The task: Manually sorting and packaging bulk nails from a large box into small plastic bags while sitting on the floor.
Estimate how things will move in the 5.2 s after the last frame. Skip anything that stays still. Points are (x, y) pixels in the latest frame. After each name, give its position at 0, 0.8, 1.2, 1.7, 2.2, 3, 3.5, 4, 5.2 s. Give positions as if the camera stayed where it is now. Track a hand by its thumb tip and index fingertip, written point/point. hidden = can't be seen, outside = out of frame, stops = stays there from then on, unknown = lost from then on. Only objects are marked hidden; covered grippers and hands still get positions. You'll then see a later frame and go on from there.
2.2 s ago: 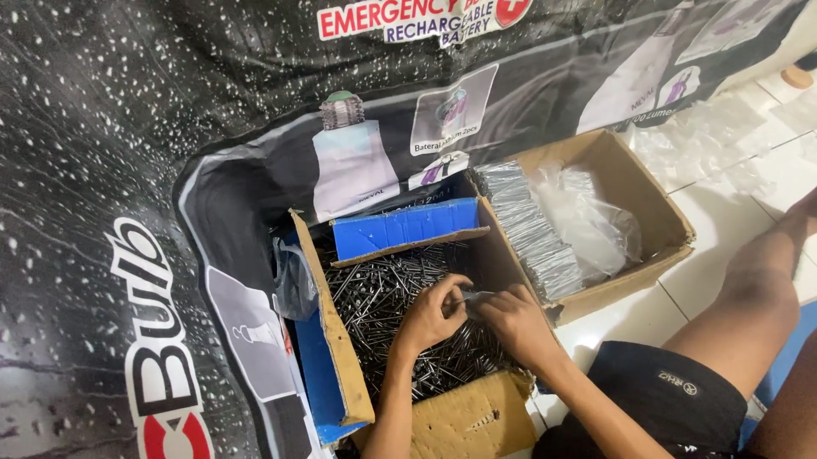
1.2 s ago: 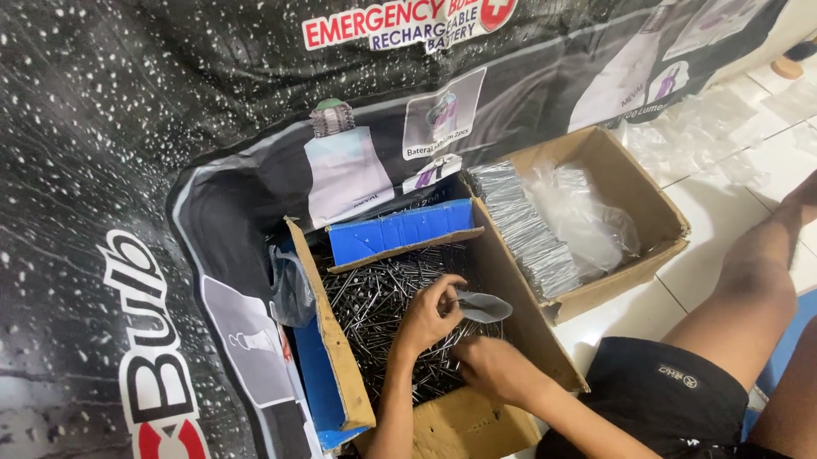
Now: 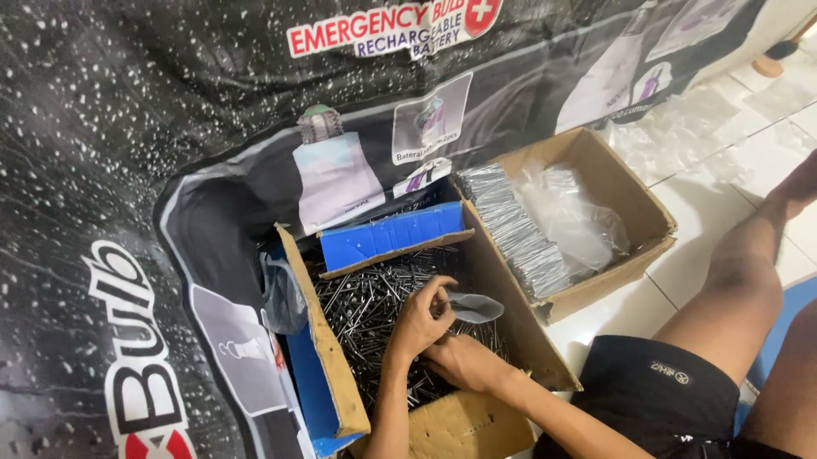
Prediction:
right hand: (428, 360)/(436, 366) (475, 308)/(467, 302) (478, 317)/(467, 305) (481, 323)/(476, 313) (462, 320)/(463, 319) (453, 317)/(453, 322) (476, 320)/(468, 325) (461, 360)/(463, 369) (455, 366)/(453, 364)

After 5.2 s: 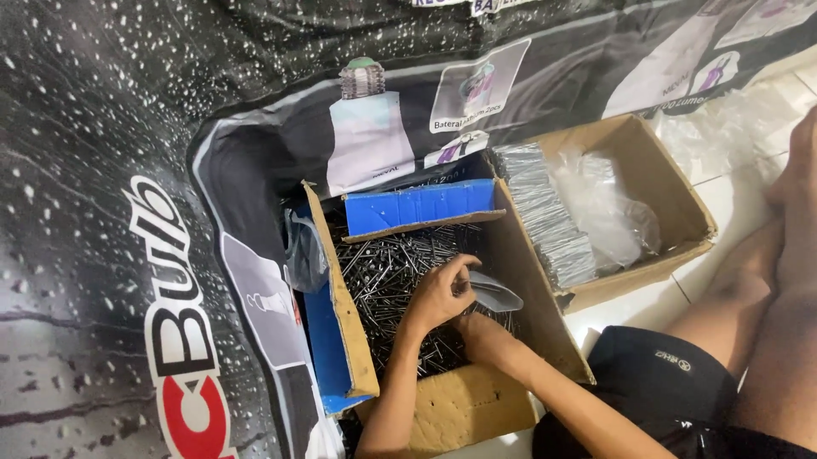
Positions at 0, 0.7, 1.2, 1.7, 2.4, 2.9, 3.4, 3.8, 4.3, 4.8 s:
right hand: (464, 342)/(463, 340) (465, 339)/(470, 332) (466, 339)/(471, 339) (460, 335)/(455, 326) (452, 336)/(452, 329) (497, 294)/(499, 288) (517, 290)/(528, 287) (493, 310)/(502, 301) (487, 305)/(488, 296) (497, 301)/(488, 291)

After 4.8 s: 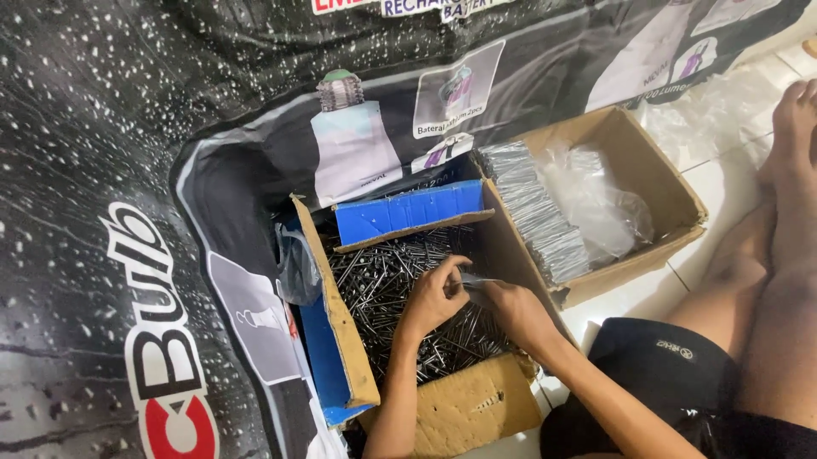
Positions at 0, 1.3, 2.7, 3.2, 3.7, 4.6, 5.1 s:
right hand: (490, 299)/(482, 290) (459, 336)/(473, 333) (453, 345)/(460, 338) (450, 337)/(457, 331) (451, 334)/(452, 329) (453, 329)/(452, 324) (477, 337)/(470, 336)

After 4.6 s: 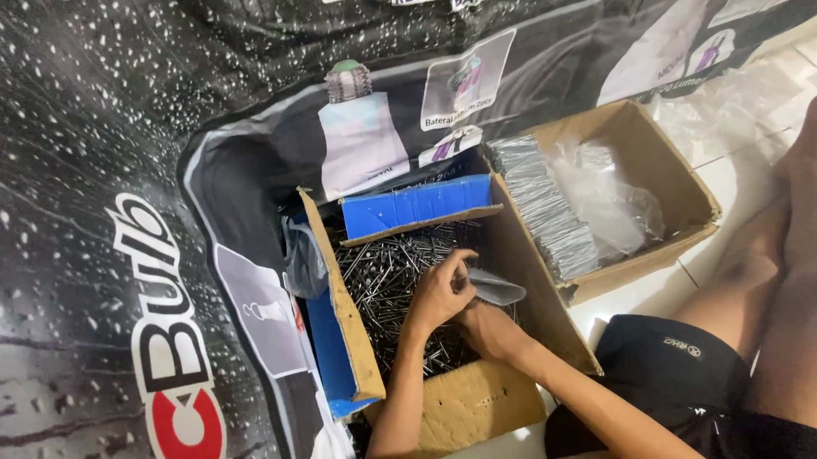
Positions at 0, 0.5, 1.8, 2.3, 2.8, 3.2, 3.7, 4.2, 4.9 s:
small clear plastic bag: (495, 288) (494, 287) (481, 281) (481, 278) (495, 284) stops
right hand: (459, 327)/(457, 322) (482, 335)/(475, 335) (493, 297)/(483, 289) (488, 291)/(482, 287) (471, 350)/(464, 353) (441, 356)/(455, 354) (441, 353)/(454, 358) (447, 356)/(460, 359) (449, 357)/(465, 363)

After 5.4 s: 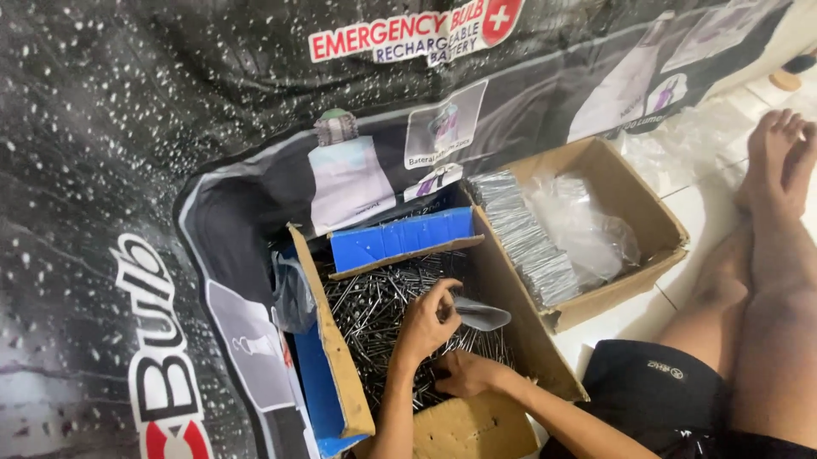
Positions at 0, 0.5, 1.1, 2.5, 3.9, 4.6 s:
right hand: (436, 386)/(458, 386) (436, 384)/(455, 388) (436, 359)/(451, 363) (472, 337)/(459, 342) (481, 332)/(484, 326) (475, 321)/(467, 324)

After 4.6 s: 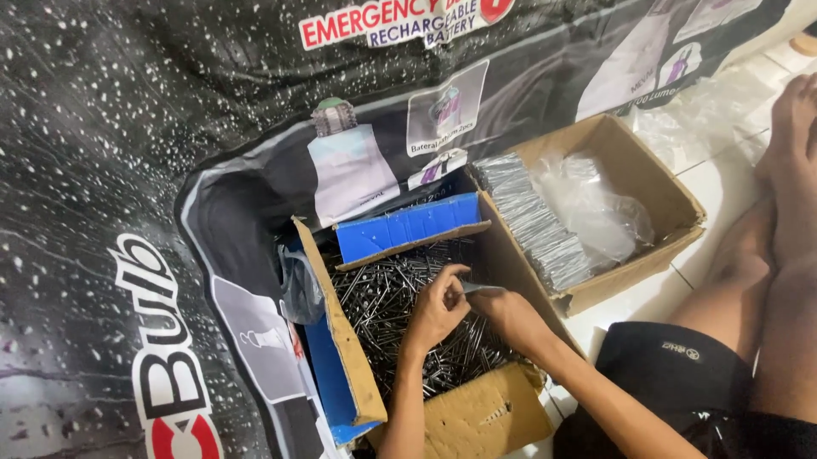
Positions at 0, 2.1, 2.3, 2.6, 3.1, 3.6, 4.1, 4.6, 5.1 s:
right hand: (483, 308)/(474, 311) outside unknown

